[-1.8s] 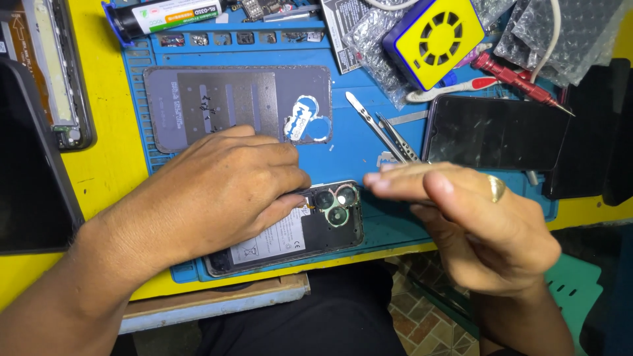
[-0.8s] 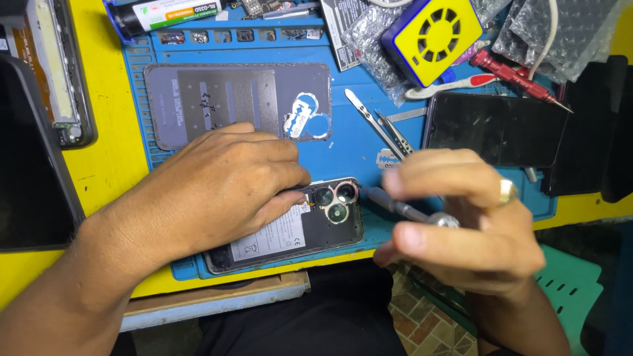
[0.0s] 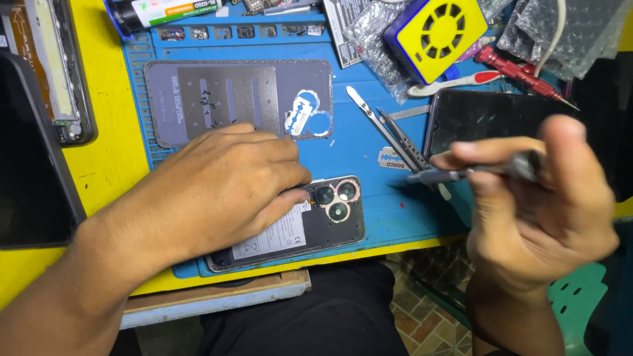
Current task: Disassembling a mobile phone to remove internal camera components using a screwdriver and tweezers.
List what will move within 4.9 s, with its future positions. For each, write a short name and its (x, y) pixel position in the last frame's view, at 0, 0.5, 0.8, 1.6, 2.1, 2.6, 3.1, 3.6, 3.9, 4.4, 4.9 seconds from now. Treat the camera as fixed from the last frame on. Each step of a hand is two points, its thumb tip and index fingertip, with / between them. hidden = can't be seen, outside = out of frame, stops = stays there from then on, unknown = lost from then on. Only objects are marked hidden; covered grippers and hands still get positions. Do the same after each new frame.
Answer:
opened phone with triple camera and cracked screen: (287, 224) (292, 225) (279, 224) (263, 230) stops
silver precision screwdriver: (470, 172) (373, 168) (327, 166) stops
curved metal tweezers: (404, 138) (404, 138) (404, 138) (404, 146) (391, 204) (388, 200) (385, 202) (385, 206) (382, 205) (381, 213) (389, 211)
left hand: (305, 196)/(294, 195) (320, 265)/(320, 191) (308, 264)/(315, 201) (298, 265)/(324, 187) (301, 266)/(328, 178) stops
right hand: (481, 169)/(564, 130) (382, 116)/(386, 80) (406, 135)/(409, 114) (401, 159)/(408, 126) (384, 201)/(365, 190) (382, 198)/(358, 191) (364, 208)/(354, 188) (366, 207)/(356, 186) (363, 207)/(352, 186) (358, 211)/(355, 193) (361, 212)/(357, 204)

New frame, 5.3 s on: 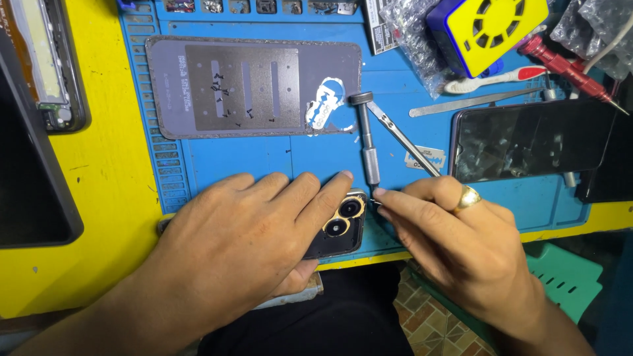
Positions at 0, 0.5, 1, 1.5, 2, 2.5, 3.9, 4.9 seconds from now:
curved metal tweezers: (413, 221) (407, 223) (403, 220) (401, 215) (406, 216) (411, 211) (408, 218) (440, 201)
right hand: (389, 215)/(381, 190) (387, 226)/(375, 195) (379, 220)/(368, 195) (380, 210)/(366, 189) (377, 214)/(371, 195) (373, 213)/(372, 199) (372, 218)/(367, 197) (407, 182)/(394, 187)

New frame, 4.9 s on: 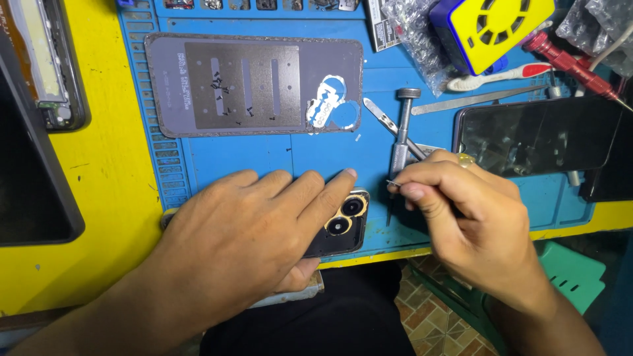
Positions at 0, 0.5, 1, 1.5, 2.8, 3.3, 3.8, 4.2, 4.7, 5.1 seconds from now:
opened phone with triple camera and cracked screen: (267, 227) (267, 225) (265, 226) (264, 228) (263, 243) (270, 233) (227, 75) hidden hidden hidden
curved metal tweezers: (443, 201) (483, 210) (491, 215) (476, 174) (422, 101) stops
left hand: (311, 276)/(347, 178) (311, 267)/(339, 176) (306, 277)/(310, 173) (217, 279)/(208, 210) (235, 281)/(162, 221) outside/(123, 91) (172, 22)/outside unknown
right hand: (410, 181)/(396, 186) (441, 184)/(431, 184) (445, 198)/(432, 202) (417, 155)/(421, 140) (386, 149)/(390, 159) (340, 261)/(343, 233) unknown

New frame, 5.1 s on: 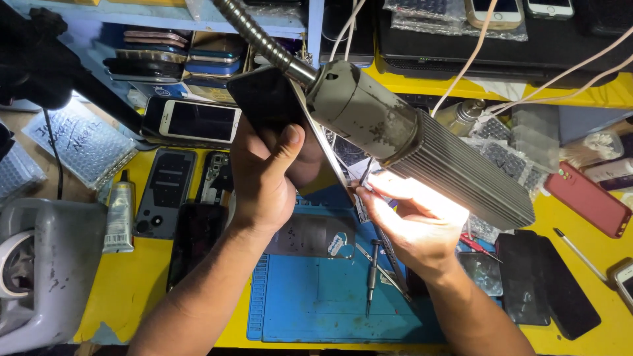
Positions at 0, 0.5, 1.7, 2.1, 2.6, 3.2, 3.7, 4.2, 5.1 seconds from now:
opened phone with triple camera and cracked screen: (290, 136) (279, 146) (249, 243) (226, 235) (211, 233) (203, 234) (250, 249) (276, 261) (274, 258)
left hand: (296, 122)/(276, 98) (291, 135)/(264, 108) (259, 240)/(249, 223) (235, 231)/(223, 214) (214, 227)/(200, 206) (211, 226)/(198, 213) (254, 243)/(252, 234) (290, 263)/(289, 258) (290, 253)/(275, 235)
right hand: (359, 196)/(370, 184) (349, 199)/(361, 188) (353, 269)/(354, 263) (335, 271)/(335, 270) (315, 265)/(314, 264) (307, 234)/(317, 230) outside/(361, 340) (316, 305)/(315, 298) (315, 297)/(315, 294)

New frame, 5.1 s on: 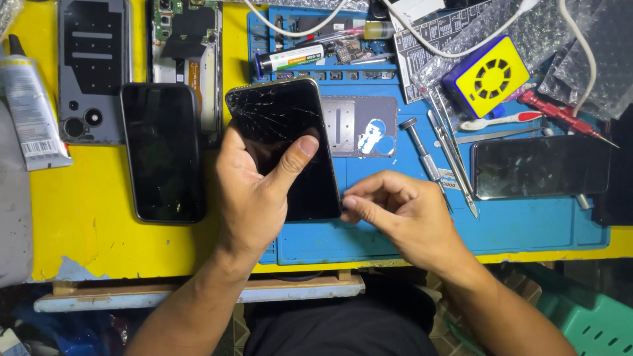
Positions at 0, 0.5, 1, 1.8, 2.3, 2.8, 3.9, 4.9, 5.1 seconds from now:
opened phone with triple camera and cracked screen: (285, 151) (255, 139) (247, 142) (262, 150) (279, 160) (315, 180) (320, 203) (326, 221) (330, 225)
small SIM card tray: (344, 207) (347, 176) (324, 127) stops
left hand: (310, 141)/(282, 116) (275, 120)/(254, 98) (246, 122)/(240, 120) (274, 139)/(260, 143) (303, 146)/(305, 156) (352, 187)/(315, 157) (354, 238)/(335, 181) (352, 249)/(347, 209) (300, 236)/(285, 218)
right hand: (347, 204)/(347, 200) (354, 177)/(355, 172) (326, 189)/(320, 171) (328, 212)/(318, 199) (325, 189)/(327, 189) (365, 147)/(358, 123) (389, 201)/(374, 164) (404, 210)/(391, 201) (406, 219)/(396, 207)

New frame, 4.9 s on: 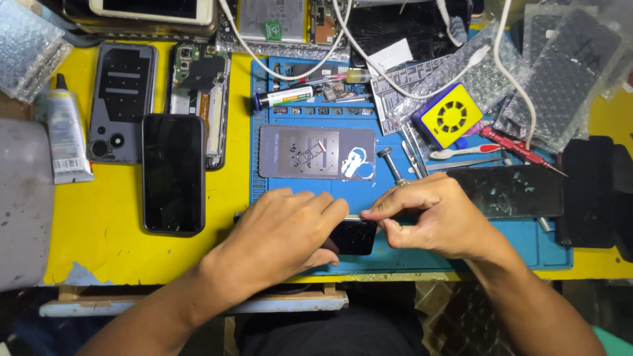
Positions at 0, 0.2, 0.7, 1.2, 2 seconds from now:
opened phone with triple camera and cracked screen: (312, 234) (315, 237) (301, 226) (304, 228) (322, 238)
left hand: (335, 262)/(330, 224) (288, 248)/(275, 231) (297, 241)/(292, 228) (310, 243)/(303, 229) (322, 241)/(307, 243)
right hand: (380, 225)/(368, 216) (383, 234)/(373, 223) (377, 237)/(364, 219) (361, 243)/(347, 226) (307, 232)/(322, 222)

